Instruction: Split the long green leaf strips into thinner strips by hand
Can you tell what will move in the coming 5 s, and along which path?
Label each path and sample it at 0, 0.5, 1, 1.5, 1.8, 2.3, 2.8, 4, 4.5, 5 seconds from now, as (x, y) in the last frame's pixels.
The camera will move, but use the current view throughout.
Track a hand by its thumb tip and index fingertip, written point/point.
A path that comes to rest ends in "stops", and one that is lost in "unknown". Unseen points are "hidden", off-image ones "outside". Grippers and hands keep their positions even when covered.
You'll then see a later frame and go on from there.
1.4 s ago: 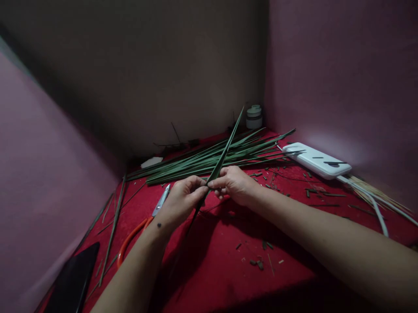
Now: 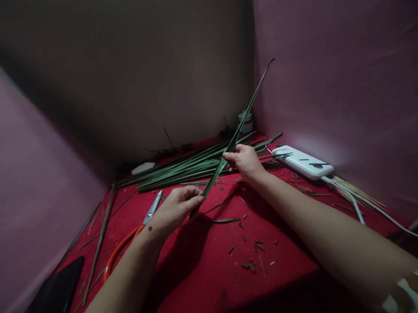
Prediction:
long green leaf strip: (223, 163) (233, 153) (226, 160) (213, 164) (218, 159) (214, 165) (214, 162) (213, 161) (213, 164) (212, 167)
right hand: (223, 154)/(228, 154) (236, 141)/(241, 144) (228, 150)/(236, 150) (202, 189)/(207, 183) (209, 176)/(215, 171) (206, 182)/(212, 176) (206, 182)/(206, 176) (205, 183)/(205, 176) (207, 182)/(206, 176) (204, 186)/(205, 179)

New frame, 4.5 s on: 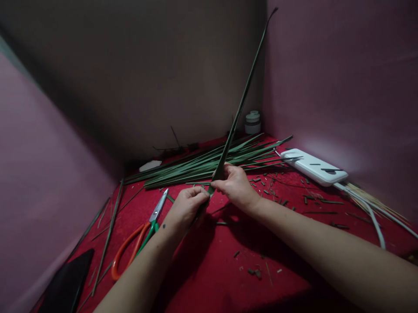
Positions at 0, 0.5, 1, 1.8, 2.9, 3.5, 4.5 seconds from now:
long green leaf strip: (220, 165) (218, 168) (216, 171) (215, 173) (213, 175) (214, 175) (218, 174)

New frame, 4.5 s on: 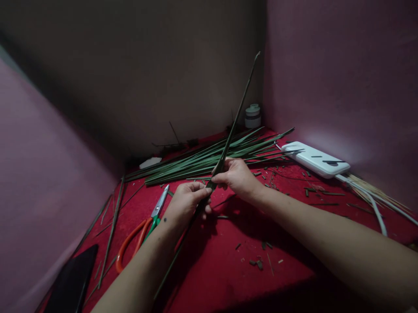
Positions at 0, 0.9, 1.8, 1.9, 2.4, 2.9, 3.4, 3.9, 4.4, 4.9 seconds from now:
long green leaf strip: (218, 168) (224, 155) (225, 153) (222, 156) (230, 153) (222, 158) (220, 159) (220, 158) (203, 167) (167, 162)
left hand: (215, 190)/(208, 197) (214, 190)/(208, 196) (214, 189)/(211, 197) (215, 190)/(211, 197) (208, 184)/(209, 174) (212, 190)/(217, 189) (214, 192)/(218, 192) (215, 190)/(218, 192) (191, 175)/(188, 172) (160, 170)/(154, 168)
right hand: (214, 179)/(215, 175) (217, 170)/(219, 167) (214, 178)/(212, 177) (212, 183)/(211, 182) (216, 173)/(219, 170) (211, 182)/(213, 174) (215, 183)/(213, 172) (214, 183)/(211, 173) (216, 161)/(211, 148) (172, 163)/(167, 165)

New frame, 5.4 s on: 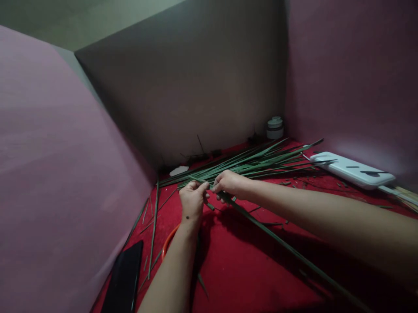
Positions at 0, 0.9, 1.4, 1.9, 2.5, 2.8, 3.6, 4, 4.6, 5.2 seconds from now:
long green leaf strip: (245, 213) (255, 218) (258, 221) (253, 218) (248, 213) (247, 211) (249, 212) (252, 215) (277, 214) (285, 220)
left hand: (209, 182)/(206, 187) (220, 187)/(219, 190) (226, 191)/(225, 192) (224, 190)/(223, 193) (227, 190)/(223, 191) (235, 194)/(232, 197) (239, 195)/(235, 197) (225, 189)/(220, 193) (230, 188)/(221, 194) (232, 189)/(224, 195)
right hand: (214, 191)/(215, 193) (229, 203)/(232, 203) (231, 202)/(234, 202) (233, 204)/(234, 203) (236, 206)/(238, 205) (237, 204)/(240, 202) (239, 208)/(242, 206) (241, 211)/(244, 208) (239, 205)/(244, 204) (239, 204)/(243, 203)

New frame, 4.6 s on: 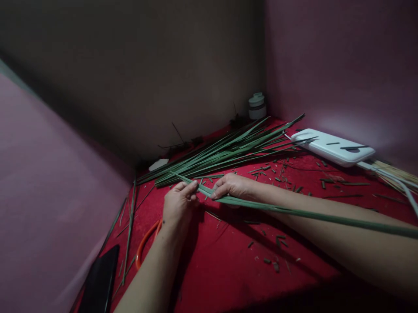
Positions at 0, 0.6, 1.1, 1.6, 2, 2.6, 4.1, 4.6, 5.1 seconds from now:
long green leaf strip: (251, 204) (260, 210) (262, 212) (265, 211) (266, 213) (265, 216) (260, 213) (257, 213) (248, 209)
left hand: (201, 182)/(194, 189) (204, 183)/(197, 189) (204, 183)/(199, 190) (212, 187)/(206, 192) (211, 187)/(208, 193) (206, 188)/(205, 195) (213, 190)/(210, 199) (212, 190)/(210, 197) (210, 189)/(206, 196)

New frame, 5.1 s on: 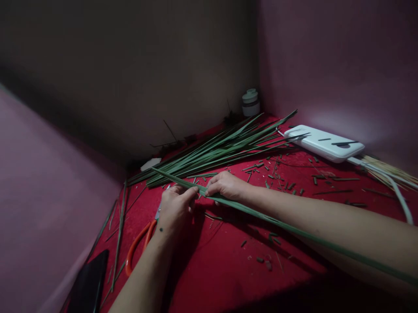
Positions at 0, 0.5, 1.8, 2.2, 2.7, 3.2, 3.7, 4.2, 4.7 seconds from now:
long green leaf strip: (242, 208) (241, 208) (252, 213) (257, 217) (261, 215) (262, 214) stops

